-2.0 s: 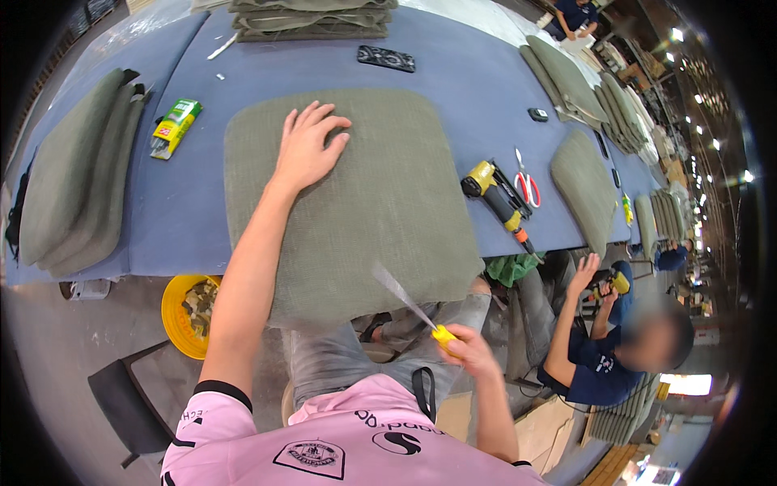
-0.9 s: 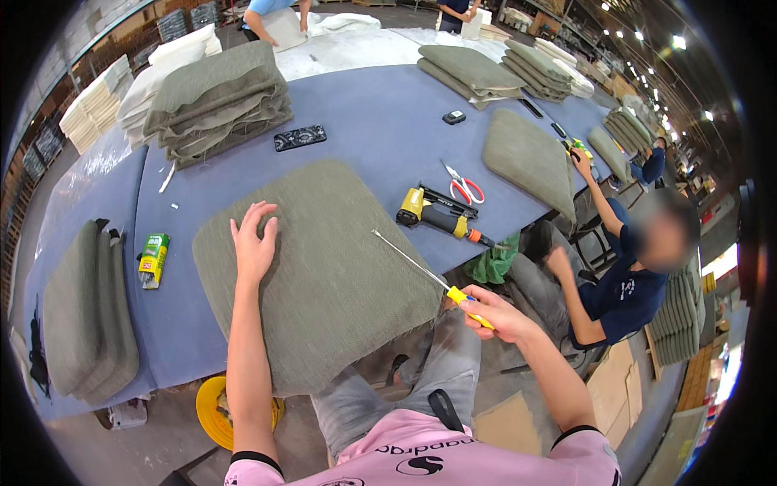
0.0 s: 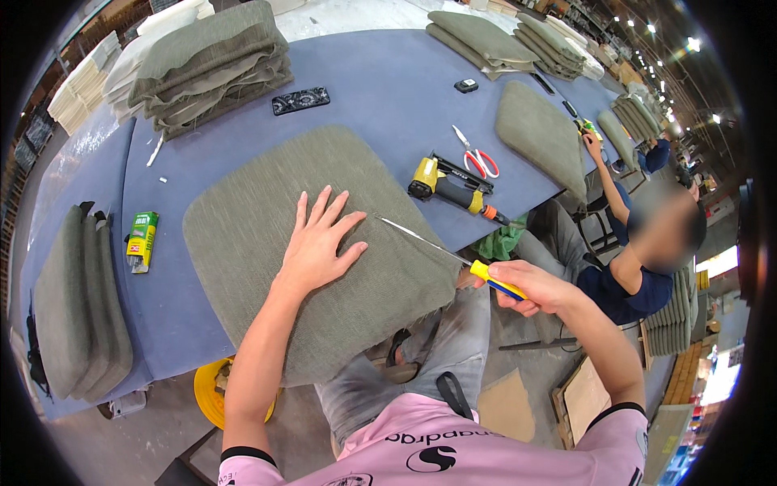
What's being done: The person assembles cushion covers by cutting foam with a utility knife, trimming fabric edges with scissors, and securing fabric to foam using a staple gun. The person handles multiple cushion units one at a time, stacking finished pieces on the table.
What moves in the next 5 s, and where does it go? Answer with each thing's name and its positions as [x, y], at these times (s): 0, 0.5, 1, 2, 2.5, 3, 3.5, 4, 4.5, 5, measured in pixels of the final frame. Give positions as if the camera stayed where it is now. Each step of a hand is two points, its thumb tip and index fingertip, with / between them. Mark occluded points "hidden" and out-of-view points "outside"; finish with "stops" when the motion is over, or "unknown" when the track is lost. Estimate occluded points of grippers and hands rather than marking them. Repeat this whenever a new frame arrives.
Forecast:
yellow-handled screwdriver: [461, 260] [448, 258] [459, 253] [439, 259] [436, 301] [483, 190] [474, 161] [477, 167] stops
left hand: [361, 246]/[362, 216] [351, 231]/[352, 209] [351, 231]/[352, 213] [345, 230]/[348, 211] [243, 312]/[230, 282] [249, 346]/[225, 334] [253, 344]/[233, 329] [249, 340]/[237, 325] [245, 342]/[232, 324] [250, 349]/[235, 327]
right hand: [490, 267]/[480, 289] [467, 287]/[472, 266] [482, 268]/[477, 275] [455, 280]/[462, 270] [448, 288]/[438, 289] [482, 218]/[489, 216] [482, 213]/[503, 194] [443, 354]/[479, 328] [436, 352]/[470, 326] [440, 354]/[471, 327]

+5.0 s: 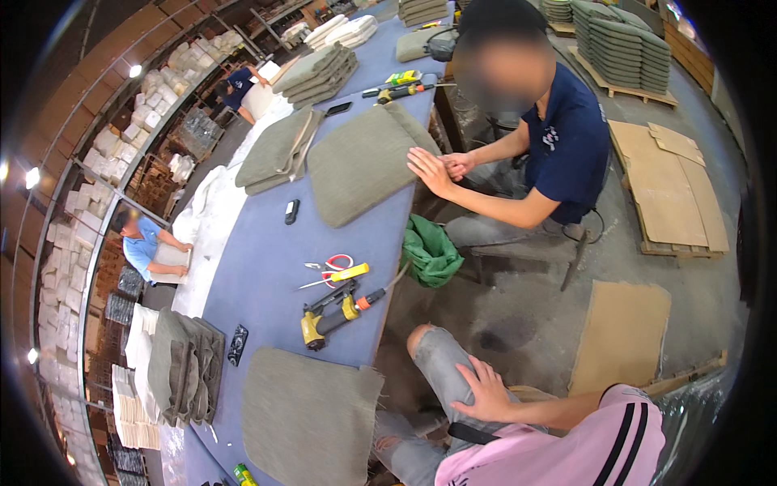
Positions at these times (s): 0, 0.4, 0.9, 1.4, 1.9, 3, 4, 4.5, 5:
olive-green fabric cushion: [310, 419] [310, 419] [310, 415] [302, 417] [314, 415] [325, 424] [230, 428] [235, 418] [242, 414]
left hand: outside outside outside outside outside outside [170, 428]/[176, 427] [195, 437]/[189, 422] [222, 446]/[193, 418]
right hand: [455, 406]/[461, 366] [461, 411]/[459, 370] [449, 404]/[446, 368] [346, 392]/[340, 379] [371, 395]/[372, 375] [383, 447]/[388, 430] [202, 444]/[226, 453] [232, 452]/[233, 448] [342, 319]/[318, 304]

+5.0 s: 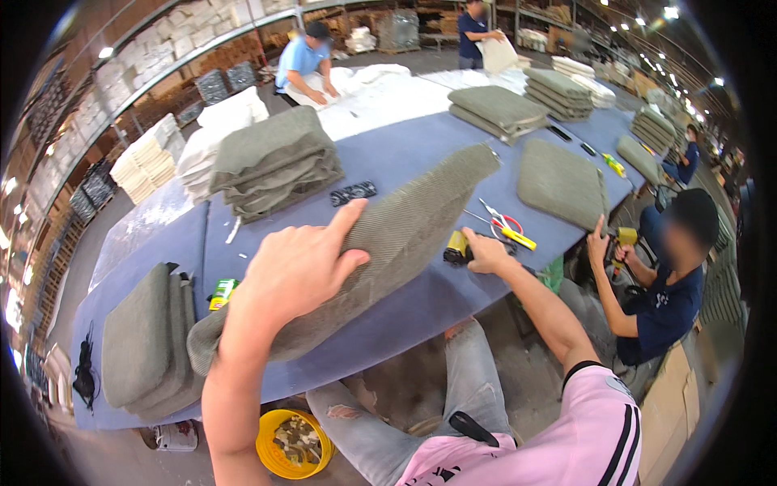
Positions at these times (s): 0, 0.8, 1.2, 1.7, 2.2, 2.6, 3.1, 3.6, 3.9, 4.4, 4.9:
olive-green fabric cushion: [370, 249] [363, 262] [355, 253] [333, 242] [275, 358] [353, 395] [350, 319] stops
yellow and black staple gun: [474, 249] [404, 331] [400, 307] [448, 243] [458, 259] stops
red and white scissors: [501, 221] [501, 221] [501, 221] [501, 221] [501, 221] [508, 221] [492, 300] [479, 396] [453, 393] [405, 375] [407, 372]
left hand: [359, 259]/[354, 203] [329, 283]/[355, 215] [330, 273]/[346, 215] [315, 191]/[281, 189] [190, 380]/[195, 373] [349, 450]/[362, 437] [418, 399]/[418, 388] [448, 358]/[441, 342] [421, 336]/[420, 320] [403, 287]/[395, 264] unknown
right hand: [471, 262]/[465, 234] [374, 350]/[381, 318] [376, 326]/[379, 306] [444, 258]/[453, 247] [494, 240]/[500, 235] [512, 228]/[521, 220] [496, 320]/[484, 303] [471, 399]/[467, 420] [442, 393]/[426, 406] [398, 368]/[383, 387] [400, 360]/[386, 377]

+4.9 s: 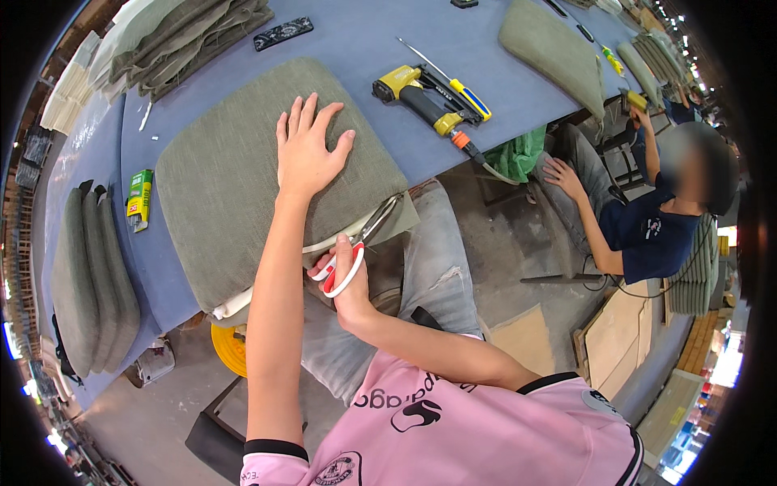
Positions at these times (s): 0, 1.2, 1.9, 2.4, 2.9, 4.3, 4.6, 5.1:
red and white scissors: [352, 250] [366, 248] [363, 239] [460, 276] [458, 296] [415, 275] stops
right hand: [343, 233]/[328, 256] [355, 232]/[342, 259] [361, 217]/[340, 247] [439, 274]/[449, 304] [438, 297]/[433, 336] [400, 265]/[385, 294] [400, 261]/[385, 289] [396, 262]/[383, 287]

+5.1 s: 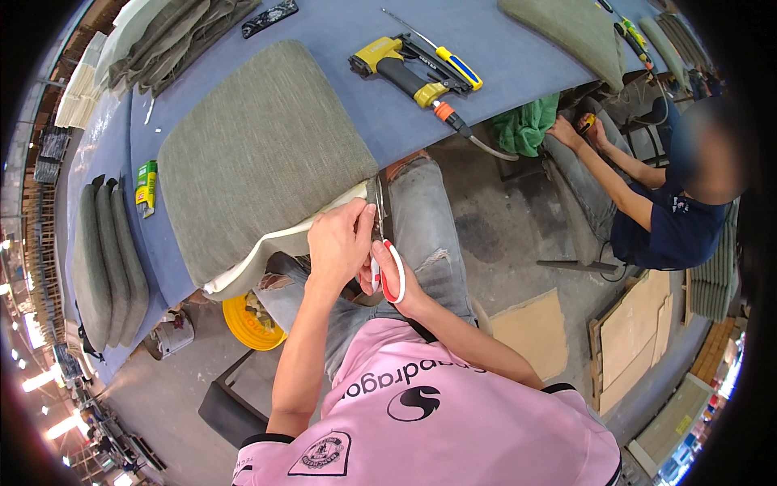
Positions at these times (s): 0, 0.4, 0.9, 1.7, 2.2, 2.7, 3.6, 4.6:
olive-green fabric cushion: [263, 164] [263, 164] [253, 186] [241, 196] [232, 209] [238, 168] [244, 161] [250, 153]
red and white scissors: [385, 252] [386, 249] [401, 299] [420, 261] [384, 216] [473, 28] [307, 225] [306, 224]
left hand: [371, 208]/[360, 222] [371, 209]/[359, 223] [339, 293]/[327, 304] [321, 308]/[314, 323] [195, 299]/[180, 294] [278, 295]/[277, 290] [282, 258]/[275, 263] [284, 261]/[276, 265]
right hand: [376, 241]/[365, 265] [377, 240]/[370, 266] [393, 313]/[415, 308] [427, 274]/[434, 259] [376, 212]/[376, 222] [443, 35]/[451, 49] [303, 249]/[333, 206] [307, 235]/[314, 205]

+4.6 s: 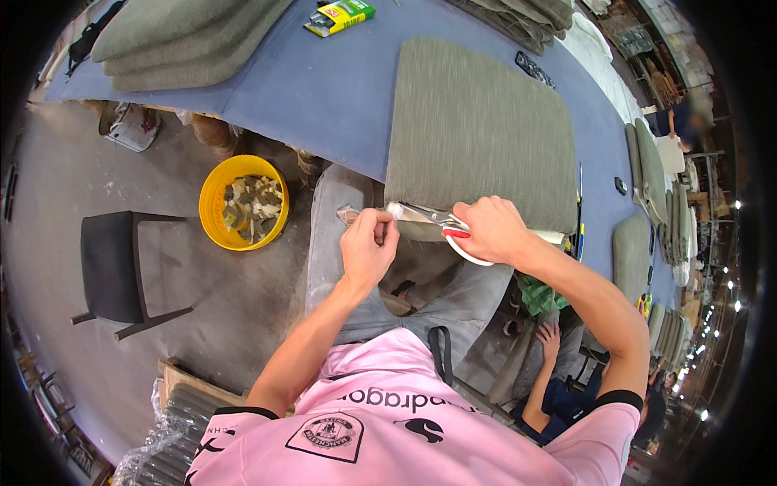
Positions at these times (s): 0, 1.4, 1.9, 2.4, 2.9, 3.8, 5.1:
red and white scissors: [449, 226] [436, 286] [410, 287] [406, 280] [397, 267] [416, 324] [384, 280]
small white foam and fabric scraps: [395, 210] [384, 215] [338, 229] [363, 223] [359, 226] [353, 249] [350, 252]
left hand: [392, 223]/[386, 220] [383, 217]/[385, 203] [350, 228]/[354, 220] [381, 217]/[376, 220] [373, 223]/[369, 226] [375, 239]/[361, 254] [367, 240]/[356, 253]
right hand: [445, 235]/[467, 222] [426, 300]/[439, 309] [400, 294]/[405, 308] [396, 281]/[397, 302] [383, 267]/[389, 288] [408, 317]/[399, 343] [391, 266]/[369, 300]

